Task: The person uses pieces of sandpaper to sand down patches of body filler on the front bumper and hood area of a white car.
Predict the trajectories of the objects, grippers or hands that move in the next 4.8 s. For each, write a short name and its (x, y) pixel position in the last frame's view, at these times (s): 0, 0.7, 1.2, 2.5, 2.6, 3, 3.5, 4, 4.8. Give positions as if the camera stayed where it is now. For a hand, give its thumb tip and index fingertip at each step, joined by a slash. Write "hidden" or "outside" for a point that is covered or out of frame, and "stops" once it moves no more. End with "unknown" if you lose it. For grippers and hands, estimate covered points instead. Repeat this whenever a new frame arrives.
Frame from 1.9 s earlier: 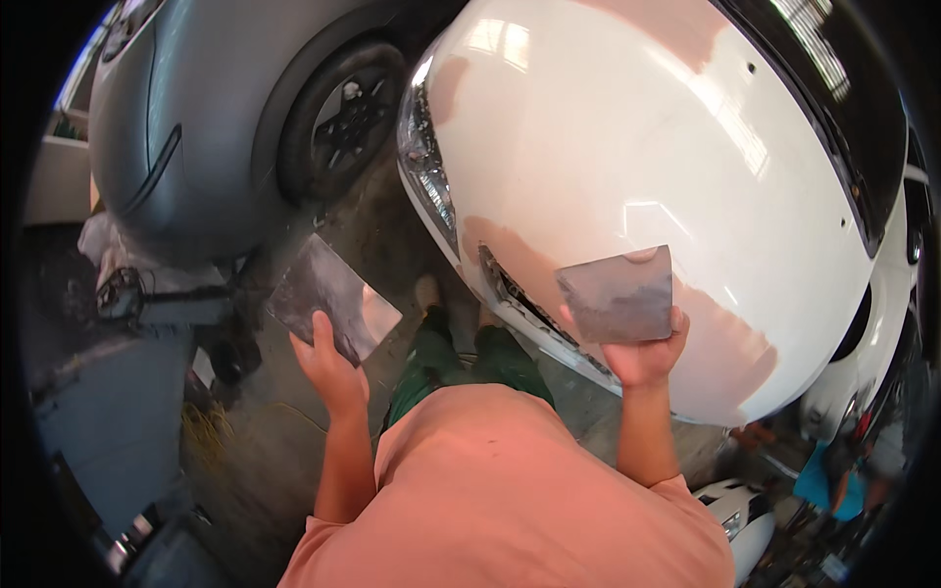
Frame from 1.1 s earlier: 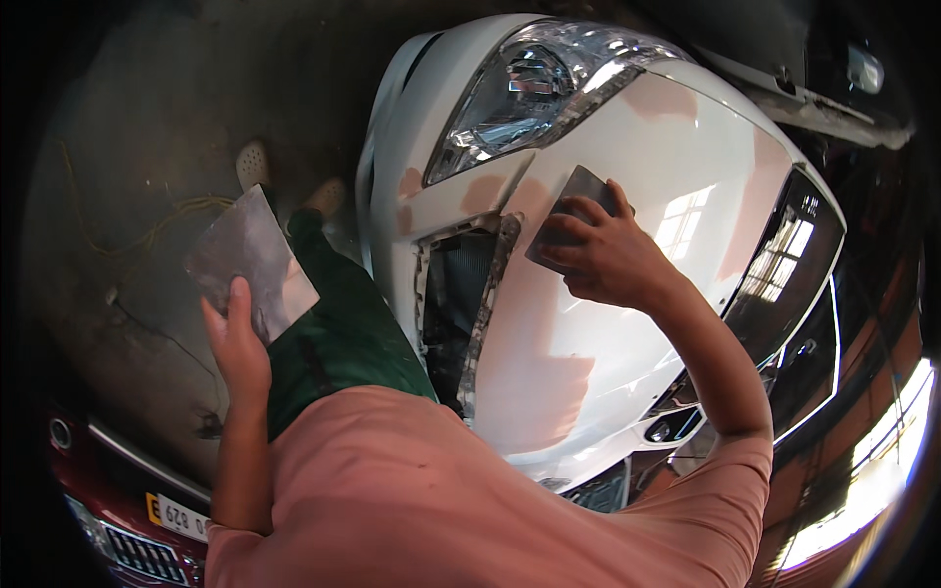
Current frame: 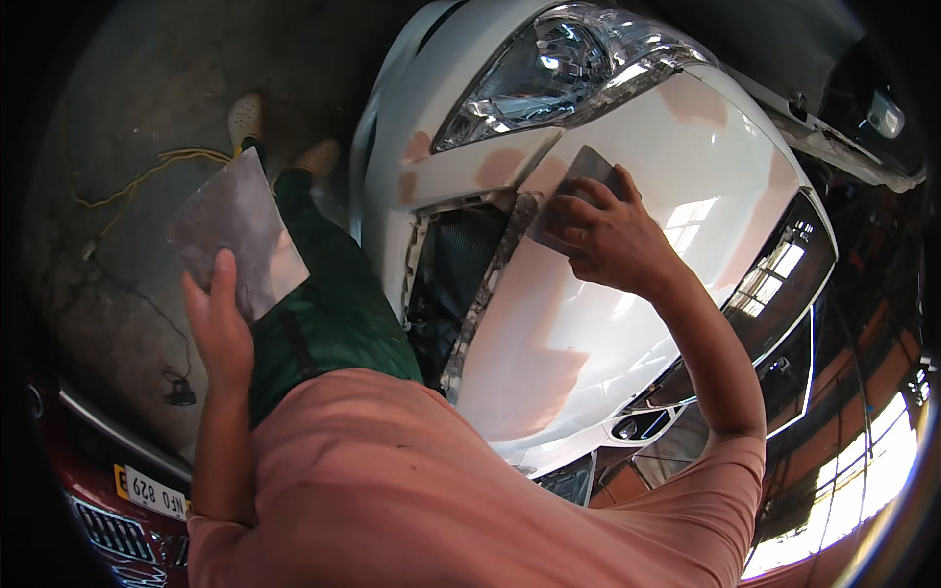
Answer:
large dark metal filler plate: (238, 235) (242, 243) (239, 245) (260, 243) (258, 243) (257, 249) (257, 250) (257, 251) (205, 194)
small grey metal filler spreader: (575, 201) (595, 198) (596, 201) (585, 259) (577, 252) (577, 262) (573, 261) (581, 253) (562, 383)
left hand: (217, 255)/(214, 233) (224, 260)/(224, 233) (220, 263)/(223, 235) (239, 263)/(242, 232) (238, 264)/(241, 231) (236, 268)/(239, 235) (236, 270)/(239, 239) (234, 272)/(238, 240) (149, 226)/(190, 165)
right hand: (578, 253)/(557, 236) (600, 248)/(577, 221) (603, 255)/(574, 235) (553, 296)/(547, 257) (543, 286)/(539, 250) (547, 299)/(540, 265) (543, 302)/(534, 267) (554, 294)/(548, 258) (538, 416)/(568, 361)

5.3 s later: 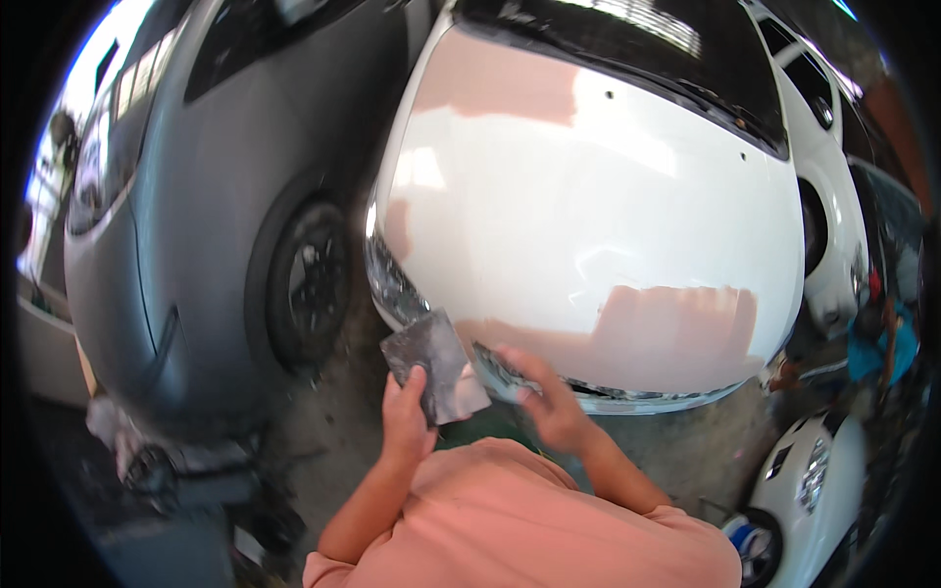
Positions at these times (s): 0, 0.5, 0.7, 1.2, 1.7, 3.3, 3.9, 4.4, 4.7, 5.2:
large dark metal filler plate: (435, 367) (397, 215) (400, 178) (461, 164) (481, 169) (482, 174) (469, 204) (417, 427) (429, 478) (439, 545)
small grey metal filler spreader: (503, 373) (543, 400) (546, 414) (460, 395) (448, 366) (486, 336) (429, 496) (450, 497) (439, 556) (457, 580)
left hand: (416, 368)/(418, 351) (368, 202)/(385, 197) (379, 163)/(399, 167) (457, 152)/(469, 163) (483, 161)/(495, 172) (484, 166)/(494, 180) (470, 193)/(482, 210) (426, 421)/(438, 433) (436, 472)/(457, 472) (444, 539)/(460, 532)
right hand: (515, 407)/(508, 362) (543, 418)/(548, 394) (568, 423)/(558, 404) (443, 396)/(450, 388) (435, 364)/(449, 364) (464, 337)/(493, 360) (425, 488)/(438, 494) (440, 509)/(461, 503) (435, 567)/(453, 563) (447, 587)/(463, 579)

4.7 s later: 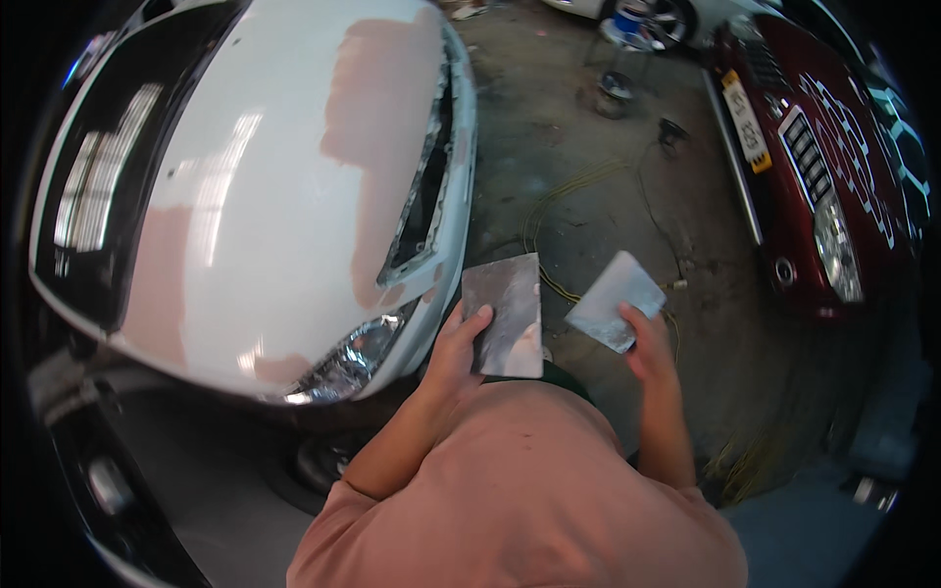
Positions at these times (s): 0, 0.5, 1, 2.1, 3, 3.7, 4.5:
large dark metal filler plate: (503, 315) (588, 298) (599, 272) (548, 252) (302, 402) (287, 405) (486, 284)
small grey metal filler spreader: (615, 301) (634, 274) (608, 364) (597, 301) (514, 261) (496, 288) (513, 274)
left hand: (489, 306)/(497, 287) (575, 291)/(571, 277) (593, 282)/(578, 264) (546, 269)/(528, 256) (303, 412)/(301, 400) (290, 410)/(286, 401) (482, 287)/(474, 280)
right hand: (627, 303)/(623, 287) (648, 285)/(630, 267) (627, 364)/(607, 357) (608, 318)/(584, 304) (538, 218)/(500, 243) (515, 263)/(485, 275) (525, 283)/(511, 280)

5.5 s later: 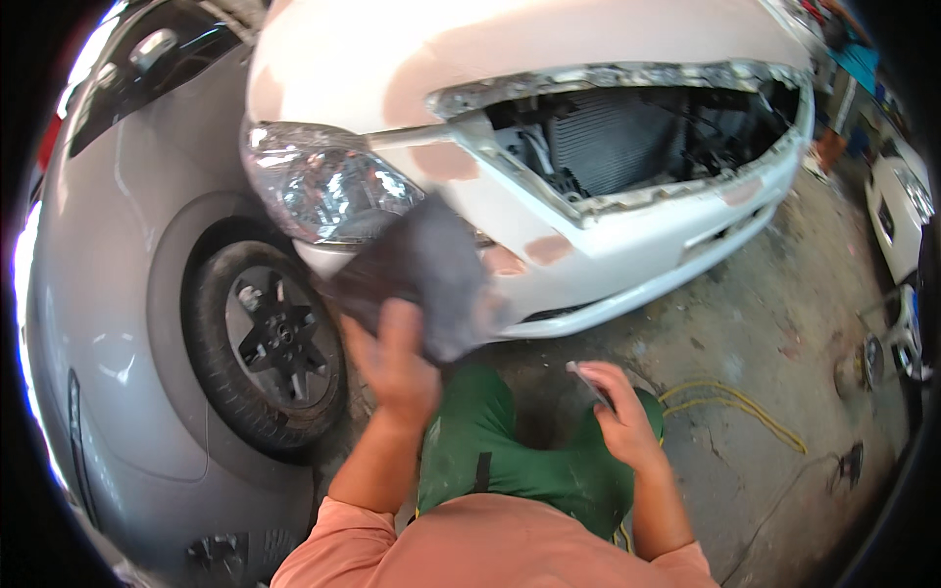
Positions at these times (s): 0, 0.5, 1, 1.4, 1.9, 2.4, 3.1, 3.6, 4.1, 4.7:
large dark metal filler plate: (419, 279) (204, 137) (268, 125) (296, 109) (302, 107) (309, 107) (305, 108) (298, 116) (281, 120) (429, 304)
small grey metal filler spreader: (591, 385) (574, 400) (565, 364) (529, 331) (522, 308) (524, 307) (534, 307) (519, 309) (508, 309) (573, 399)
left hand: (395, 311)/(373, 258) (197, 154)/(213, 125) (228, 138)/(247, 118) (270, 139)/(269, 121) (279, 137)/(275, 115) (286, 142)/(274, 112) (293, 153)/(274, 120) (283, 150)/(271, 122) (268, 141)/(258, 117) (395, 308)/(404, 279)
right hand: (596, 412)/(582, 373) (647, 367)/(577, 353) (601, 384)/(583, 335) (493, 338)/(524, 317) (485, 303)/(508, 283) (486, 307)/(509, 282) (495, 312)/(517, 288) (486, 320)/(505, 291) (471, 322)/(485, 293) (616, 419)/(595, 379)

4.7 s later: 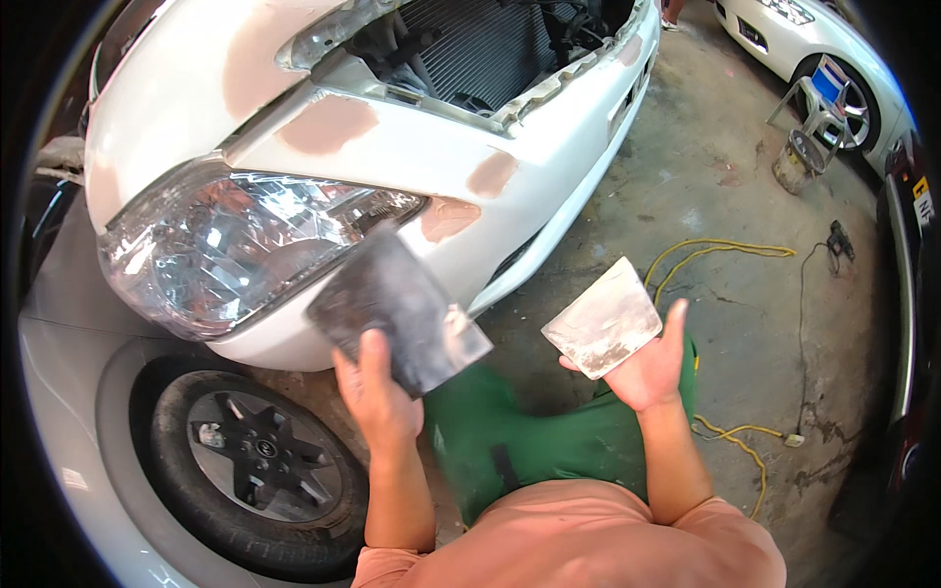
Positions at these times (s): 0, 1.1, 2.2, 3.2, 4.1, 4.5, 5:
large dark metal filler plate: (397, 309) (110, 174) (145, 162) (152, 154) (152, 155) (126, 171) (514, 239)
small grey metal filler spreader: (604, 318) (545, 348) (465, 252) (472, 266) (469, 272) (607, 324) (587, 343)
left hand: (362, 337)/(351, 299) (87, 211)/(92, 183) (126, 199)/(100, 171) (144, 207)/(104, 167) (146, 210)/(107, 161) (135, 227)/(95, 198) (496, 241)/(500, 211)
right hand: (661, 308)/(611, 285) (643, 313)/(549, 297) (438, 291)/(436, 242) (445, 309)/(442, 262) (454, 318)/(446, 272) (689, 324)/(620, 280) (589, 391)/(572, 381)

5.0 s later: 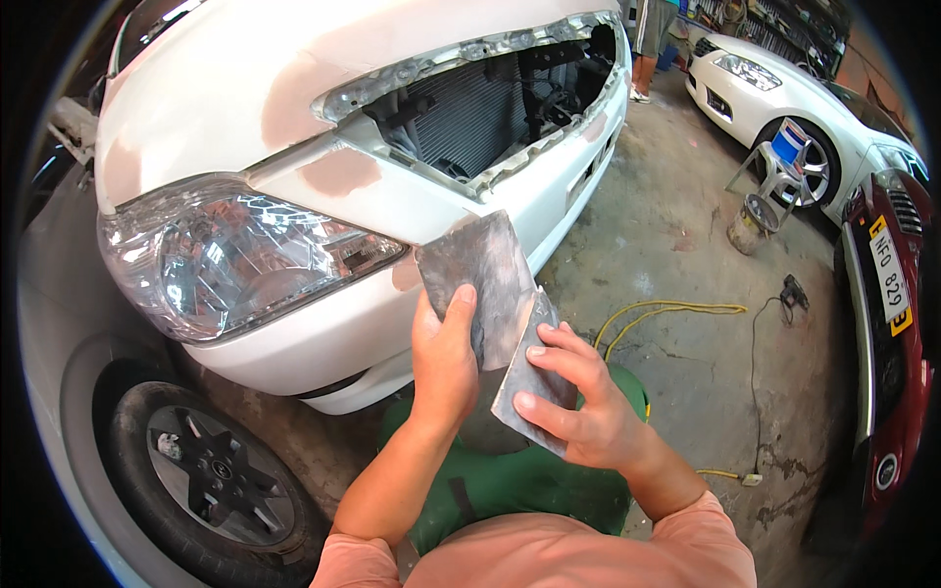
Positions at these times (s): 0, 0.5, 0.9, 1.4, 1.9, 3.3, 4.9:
large dark metal filler plate: (478, 287) (463, 296) (197, 178) (208, 162) (215, 171) (221, 177) (220, 178)
small grey metal filler spreader: (535, 372) (575, 315) (514, 349) (444, 314) (444, 300) (430, 312) (444, 305)
left hand: (464, 287)/(468, 263) (453, 314)/(445, 284) (167, 209)/(179, 182) (165, 184)/(175, 159) (165, 192)/(177, 157) (163, 192)/(178, 158) (175, 199)/(183, 163)
right hand: (538, 416)/(522, 398) (569, 354)/(545, 332) (524, 375)/(501, 325) (438, 332)/(421, 286) (429, 317)/(422, 271) (419, 331)/(404, 292) (432, 333)/(411, 298)

